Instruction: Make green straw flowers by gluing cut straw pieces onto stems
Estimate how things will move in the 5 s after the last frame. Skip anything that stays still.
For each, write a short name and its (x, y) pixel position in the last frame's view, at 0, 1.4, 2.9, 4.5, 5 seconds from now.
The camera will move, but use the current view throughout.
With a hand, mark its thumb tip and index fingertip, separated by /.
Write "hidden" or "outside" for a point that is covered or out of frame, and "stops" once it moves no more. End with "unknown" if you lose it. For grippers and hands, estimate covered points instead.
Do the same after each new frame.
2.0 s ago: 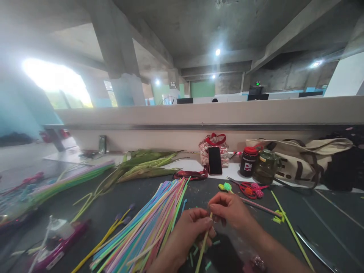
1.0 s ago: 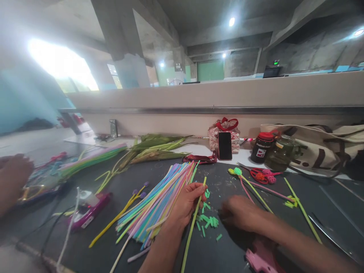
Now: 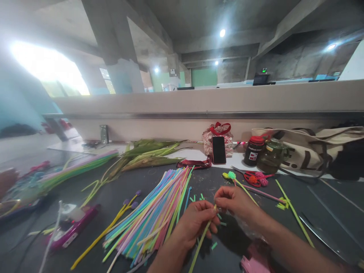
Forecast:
light green straw stem: (201, 240) (207, 220) (211, 223) (191, 234) (190, 233)
pink hot glue gun: (255, 259) (270, 224) (244, 216) hidden (223, 238)
left hand: (218, 209)/(216, 213) (214, 202)/(210, 207) (219, 208)/(216, 212) (200, 193)/(199, 198) (199, 193)/(199, 197)
right hand: (217, 202)/(216, 203) (246, 228)/(233, 209) (227, 206)/(218, 209) unknown

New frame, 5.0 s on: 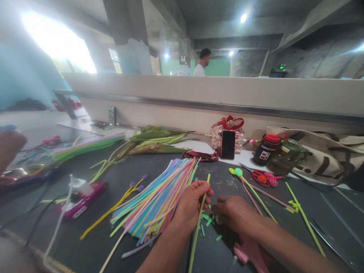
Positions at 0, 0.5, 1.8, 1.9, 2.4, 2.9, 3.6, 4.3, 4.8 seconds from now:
light green straw stem: (198, 222) (202, 222) (212, 215) (212, 215) (214, 216) (214, 217) (214, 217) (213, 211) (213, 212)
left hand: (210, 185)/(208, 189) (215, 188)/(212, 192) (222, 198)/(219, 198) (222, 198)/(219, 198) (227, 202)/(223, 202) (228, 199)/(223, 202) (229, 202)/(223, 203) (224, 195)/(221, 199) (224, 196)/(221, 200)
right hand: (220, 215)/(219, 220) (222, 206)/(221, 213) (232, 189)/(231, 189) (231, 187)/(231, 188) (232, 194)/(234, 195) (233, 195)/(235, 199) (231, 194)/(232, 197) (232, 191)/(228, 184) (224, 197)/(222, 196)

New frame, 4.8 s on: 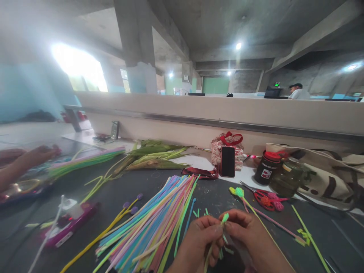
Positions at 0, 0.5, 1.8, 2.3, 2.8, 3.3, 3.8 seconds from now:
light green straw stem: (212, 246) (211, 245) (201, 249) (200, 241) (208, 245) (210, 244) (211, 244)
pink hot glue gun: hidden hidden outside (264, 271) (275, 262) (272, 251) (270, 252)
left hand: (223, 225)/(220, 230) (224, 225)/(221, 229) (217, 223)/(212, 226) (209, 209)/(211, 215) (218, 217)/(215, 223) (220, 219)/(218, 229) (220, 219)/(219, 228)
right hand: (223, 226)/(221, 224) (226, 227)/(222, 224) outside unknown

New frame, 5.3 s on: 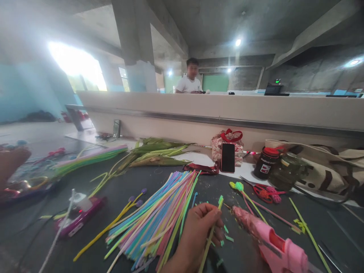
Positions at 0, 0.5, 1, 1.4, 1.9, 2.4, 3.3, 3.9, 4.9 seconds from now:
light green straw stem: (210, 235) (205, 246) (204, 251) (203, 250) (205, 244) (210, 240) (209, 233) (210, 238) (212, 237)

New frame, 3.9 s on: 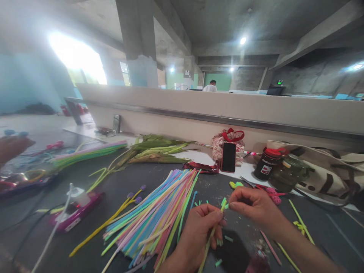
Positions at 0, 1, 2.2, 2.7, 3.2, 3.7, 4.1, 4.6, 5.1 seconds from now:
light green straw stem: (211, 237) (212, 237) (213, 232) (215, 233) (215, 232) (214, 232) (213, 230) stops
right hand: (230, 205)/(233, 210) (229, 203)/(232, 207) (226, 208)/(223, 205) (225, 210)/(220, 205) (224, 210)/(221, 208) (223, 211)/(221, 206) (227, 208)/(223, 203) (226, 211)/(228, 213) (231, 214)/(229, 214)

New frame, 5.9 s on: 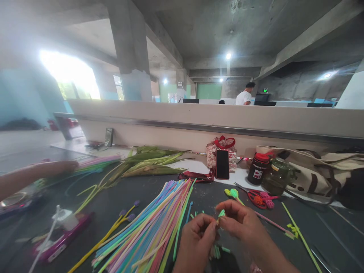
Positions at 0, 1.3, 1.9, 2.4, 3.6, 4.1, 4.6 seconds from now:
light green straw stem: (213, 243) (212, 243) (205, 240) (203, 253) (182, 268) outside (177, 260)
left hand: (218, 222)/(217, 232) (218, 221)/(216, 233) (209, 217)/(213, 225) (212, 224)/(214, 231) (190, 213)/(191, 221) (211, 228)/(214, 238) (179, 212)/(179, 218)
right hand: (219, 219)/(216, 213) (219, 221)/(217, 218) (234, 227)/(233, 227) (228, 236)/(220, 218) (253, 222)/(254, 227) (223, 250)/(215, 240) (237, 195)/(240, 198)

